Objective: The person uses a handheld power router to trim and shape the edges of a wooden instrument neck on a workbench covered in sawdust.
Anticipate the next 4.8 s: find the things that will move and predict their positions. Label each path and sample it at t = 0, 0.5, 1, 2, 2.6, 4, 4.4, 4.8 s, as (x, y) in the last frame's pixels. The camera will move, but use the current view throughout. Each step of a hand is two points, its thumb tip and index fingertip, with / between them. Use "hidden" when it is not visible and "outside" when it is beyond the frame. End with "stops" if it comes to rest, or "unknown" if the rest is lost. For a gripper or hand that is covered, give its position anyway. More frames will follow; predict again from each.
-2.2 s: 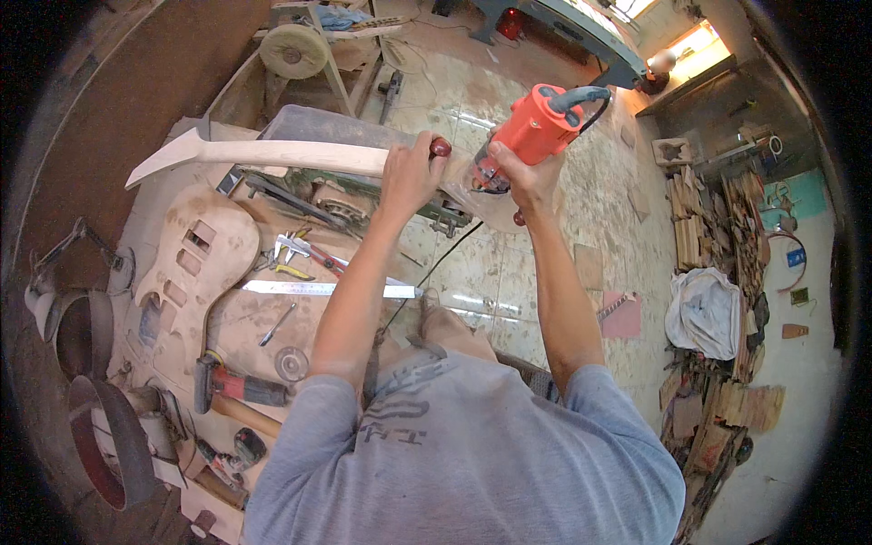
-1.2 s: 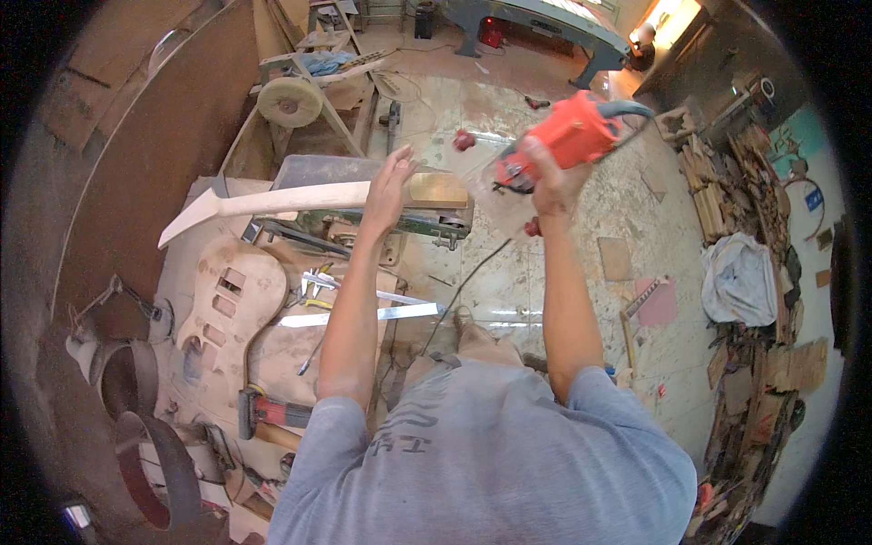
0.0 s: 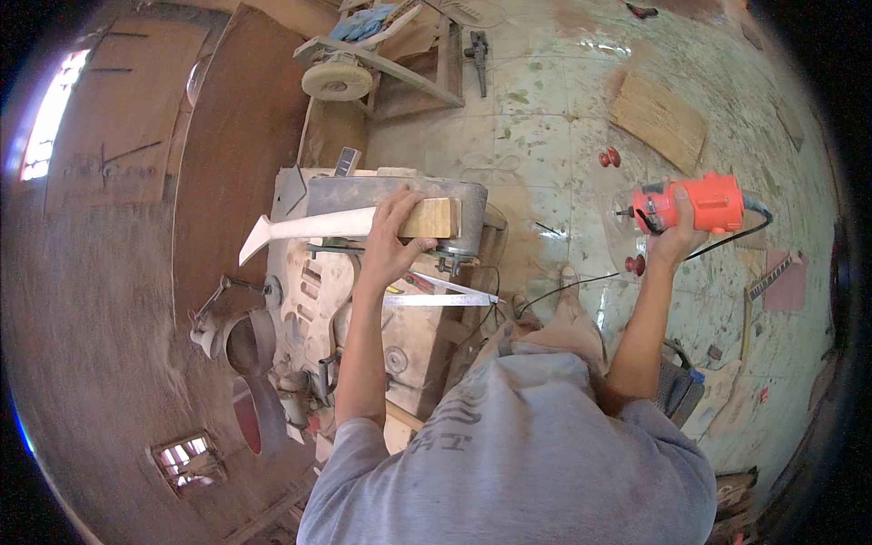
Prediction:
orange handheld power router: (685, 207) (675, 188) (673, 179) (514, 166) (473, 153) stops
left hand: (436, 245)/(422, 195) (433, 253)/(423, 216) (443, 242)/(429, 198) (411, 191)/(424, 166) (444, 189)/(429, 168) (439, 182)/(428, 169) stops
right hand: (679, 187)/(704, 177) (666, 171)/(690, 155) (660, 162)/(696, 140) (451, 177)/(491, 133) (417, 201)/(434, 159) (410, 201)/(430, 164) stops

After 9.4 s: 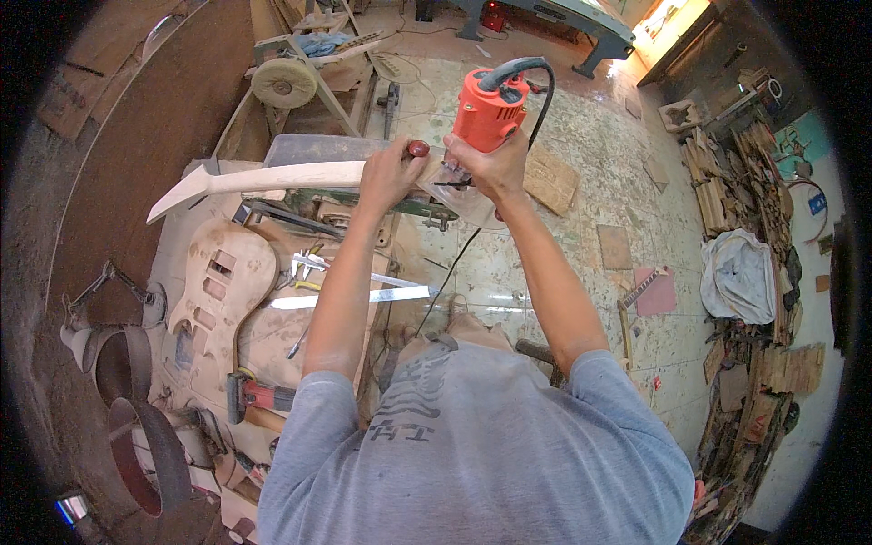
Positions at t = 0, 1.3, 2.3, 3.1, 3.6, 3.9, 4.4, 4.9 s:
orange handheld power router: (484, 124) (467, 106) (461, 104) (548, 115) (614, 162) (611, 163) (610, 169) (601, 169)
left hand: (426, 157)/(413, 150) (415, 150)/(399, 148) (411, 150)/(396, 152) (389, 140)/(393, 129) (406, 97)/(411, 100) (672, 161)/(672, 130) (647, 153)/(649, 146) (643, 152)/(637, 142)
right hand: (446, 140)/(465, 119) (447, 125)/(452, 100) (444, 125)/(447, 96) (515, 115)/(537, 92) (591, 149)/(622, 133) (574, 159)/(605, 139) (569, 162)/(589, 144) (559, 170)/(577, 144)

